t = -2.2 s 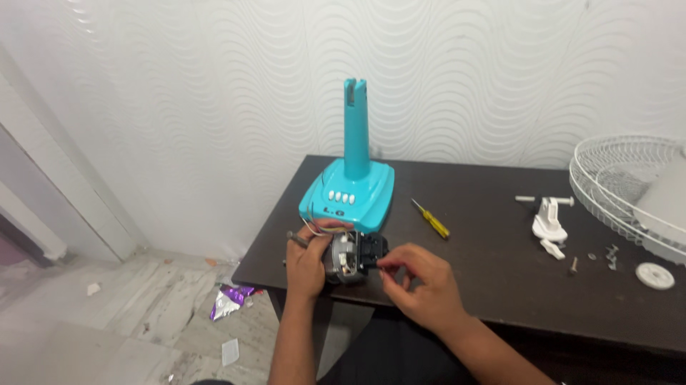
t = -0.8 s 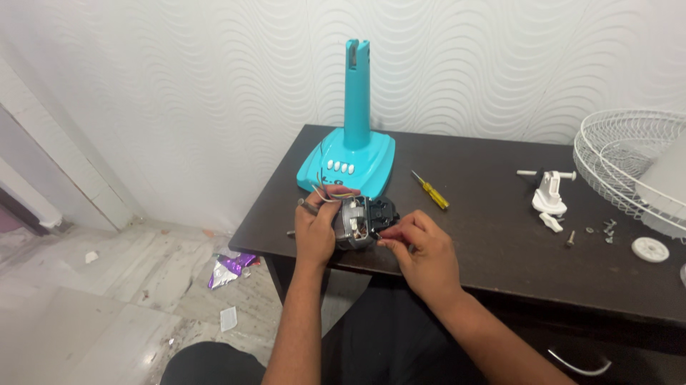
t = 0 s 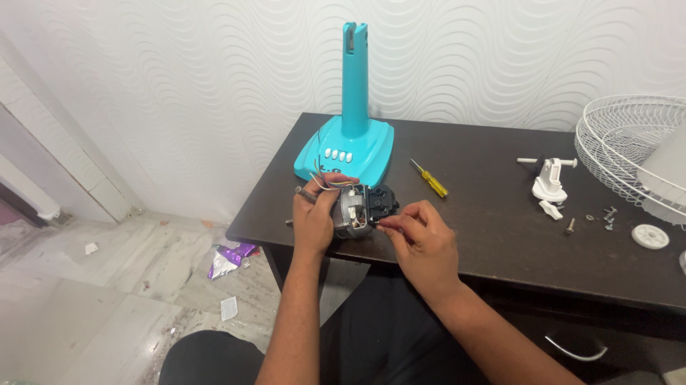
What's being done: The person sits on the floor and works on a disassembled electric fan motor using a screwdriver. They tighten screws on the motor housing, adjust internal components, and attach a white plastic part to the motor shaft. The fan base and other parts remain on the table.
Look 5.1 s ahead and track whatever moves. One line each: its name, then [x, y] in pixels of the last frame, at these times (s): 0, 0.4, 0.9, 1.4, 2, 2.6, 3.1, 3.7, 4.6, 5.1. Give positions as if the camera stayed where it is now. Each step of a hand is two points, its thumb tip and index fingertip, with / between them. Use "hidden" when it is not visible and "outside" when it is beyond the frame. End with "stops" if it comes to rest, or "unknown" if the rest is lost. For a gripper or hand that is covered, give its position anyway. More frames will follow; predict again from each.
yellow-handled screwdriver: [430, 180] [430, 180] [430, 180] [430, 180] [430, 180] [430, 180] [430, 180] [424, 177] [406, 192] [406, 188]
left hand: [334, 186]/[347, 179] [334, 186]/[348, 180] [333, 187]/[347, 180] [348, 195]/[354, 189] [337, 190]/[347, 182] [334, 187]/[344, 183] [329, 181]/[341, 176] [328, 187]/[339, 178] [328, 183]/[339, 173] [337, 185]/[349, 179]
right hand: [382, 224]/[385, 218] [383, 228]/[383, 221] [379, 225]/[386, 222] [388, 219]/[391, 222] [387, 214]/[385, 214] [387, 222]/[383, 224] [418, 164]/[420, 166] [422, 185]/[435, 170] [411, 196]/[419, 189] [402, 189]/[413, 181]

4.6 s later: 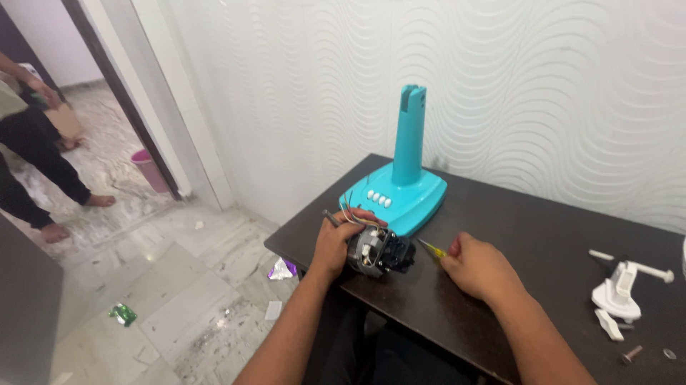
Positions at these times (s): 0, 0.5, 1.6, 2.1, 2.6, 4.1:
yellow-handled screwdriver: [439, 253] [439, 250] [466, 282] [454, 292] [454, 288] [450, 287]
right hand: [443, 260]/[456, 254] [435, 249]/[450, 244] [465, 287]/[471, 281] [454, 300]/[458, 292] [454, 295]/[457, 287] [459, 298]/[470, 285]

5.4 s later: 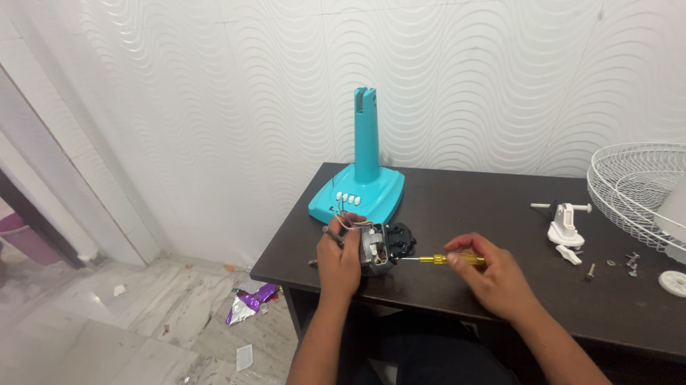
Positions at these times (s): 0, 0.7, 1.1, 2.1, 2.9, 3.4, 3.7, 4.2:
left hand: [353, 227]/[356, 219] [382, 236]/[349, 213] [376, 220]/[359, 209] [383, 226]/[362, 212] [382, 225]/[362, 212] [381, 227]/[362, 214] stops
right hand: [452, 259]/[452, 255] [454, 254]/[450, 247] [457, 263]/[457, 253] [450, 259]/[451, 263] [442, 275]/[451, 259] [442, 269]/[443, 263] [442, 271]/[447, 263] [438, 275]/[448, 260]

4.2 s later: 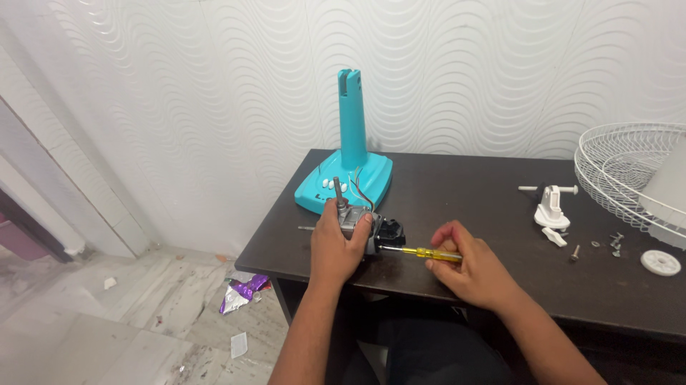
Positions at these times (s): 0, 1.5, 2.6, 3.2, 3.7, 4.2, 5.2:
left hand: [368, 217]/[346, 204] [371, 224]/[343, 206] [370, 228]/[343, 208] [372, 231]/[345, 211] [372, 232]/[345, 211] [373, 228]/[346, 206] [380, 233]/[350, 213]
right hand: [425, 261]/[435, 246] [426, 253]/[427, 249] [423, 255]/[430, 275] [423, 256]/[427, 263] [427, 258]/[424, 255] [427, 256]/[432, 250] [420, 271]/[427, 257]

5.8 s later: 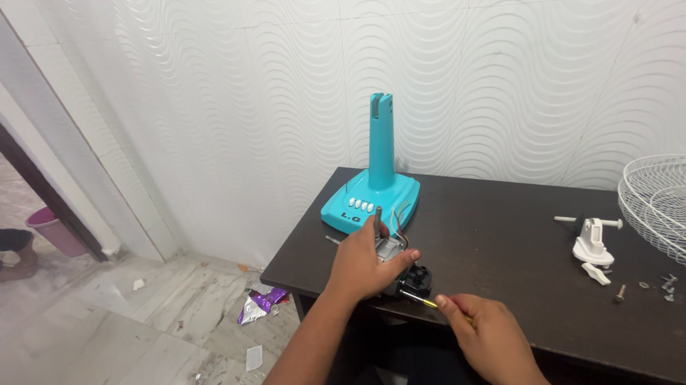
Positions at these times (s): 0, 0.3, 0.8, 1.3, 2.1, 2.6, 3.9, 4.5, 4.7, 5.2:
grey metal fan motor with black gearbox: [394, 265] [394, 262] [391, 264] [390, 267] [390, 273] [394, 267] [423, 265] [421, 268] [417, 266] [416, 263]
yellow-handled screwdriver: [434, 306] [433, 311] [415, 306] [415, 317] [403, 373] [423, 332] [499, 247] [493, 248] stops
left hand: [415, 256]/[382, 233] [416, 255]/[380, 229] [411, 254]/[379, 236] [408, 249]/[378, 233] [405, 254]/[380, 240] [403, 247]/[384, 238] [430, 244]/[407, 227] [402, 244]/[387, 228] [357, 237]/[353, 234] [359, 244]/[349, 237]
right hand: [440, 303]/[448, 316] [433, 320]/[439, 309] [430, 316]/[434, 298] [430, 310]/[435, 310] [425, 322]/[431, 320] [430, 309]/[426, 322] [497, 253]/[504, 243] [466, 267]/[472, 246] [467, 266]/[471, 249] [450, 288]/[452, 254]

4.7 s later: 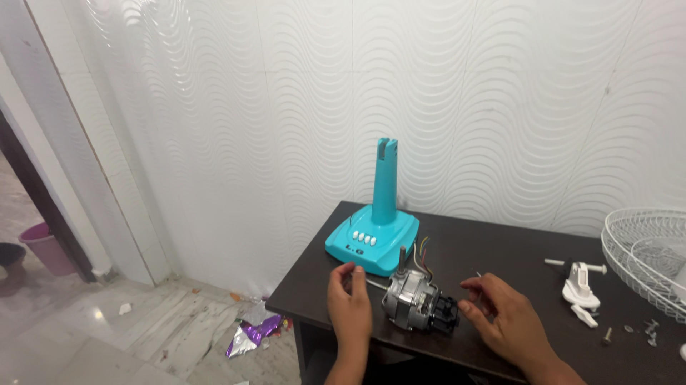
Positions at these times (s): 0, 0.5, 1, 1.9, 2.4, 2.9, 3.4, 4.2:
grey metal fan motor with black gearbox: [414, 301] [413, 298] [415, 296] [422, 293] stops
left hand: [359, 268]/[355, 265] [360, 275]/[350, 267] [364, 281]/[353, 273] [394, 305]/[389, 296] [397, 311]/[396, 295] [396, 322]/[396, 297] [392, 314]/[383, 303] [378, 294]/[374, 286]
right hand: [461, 304]/[465, 288] [445, 324]/[447, 291] [448, 309]/[451, 276] [445, 312]/[449, 273] [443, 313]/[449, 267] [443, 315]/[449, 273] [447, 317]/[450, 277] [449, 316]/[452, 282]

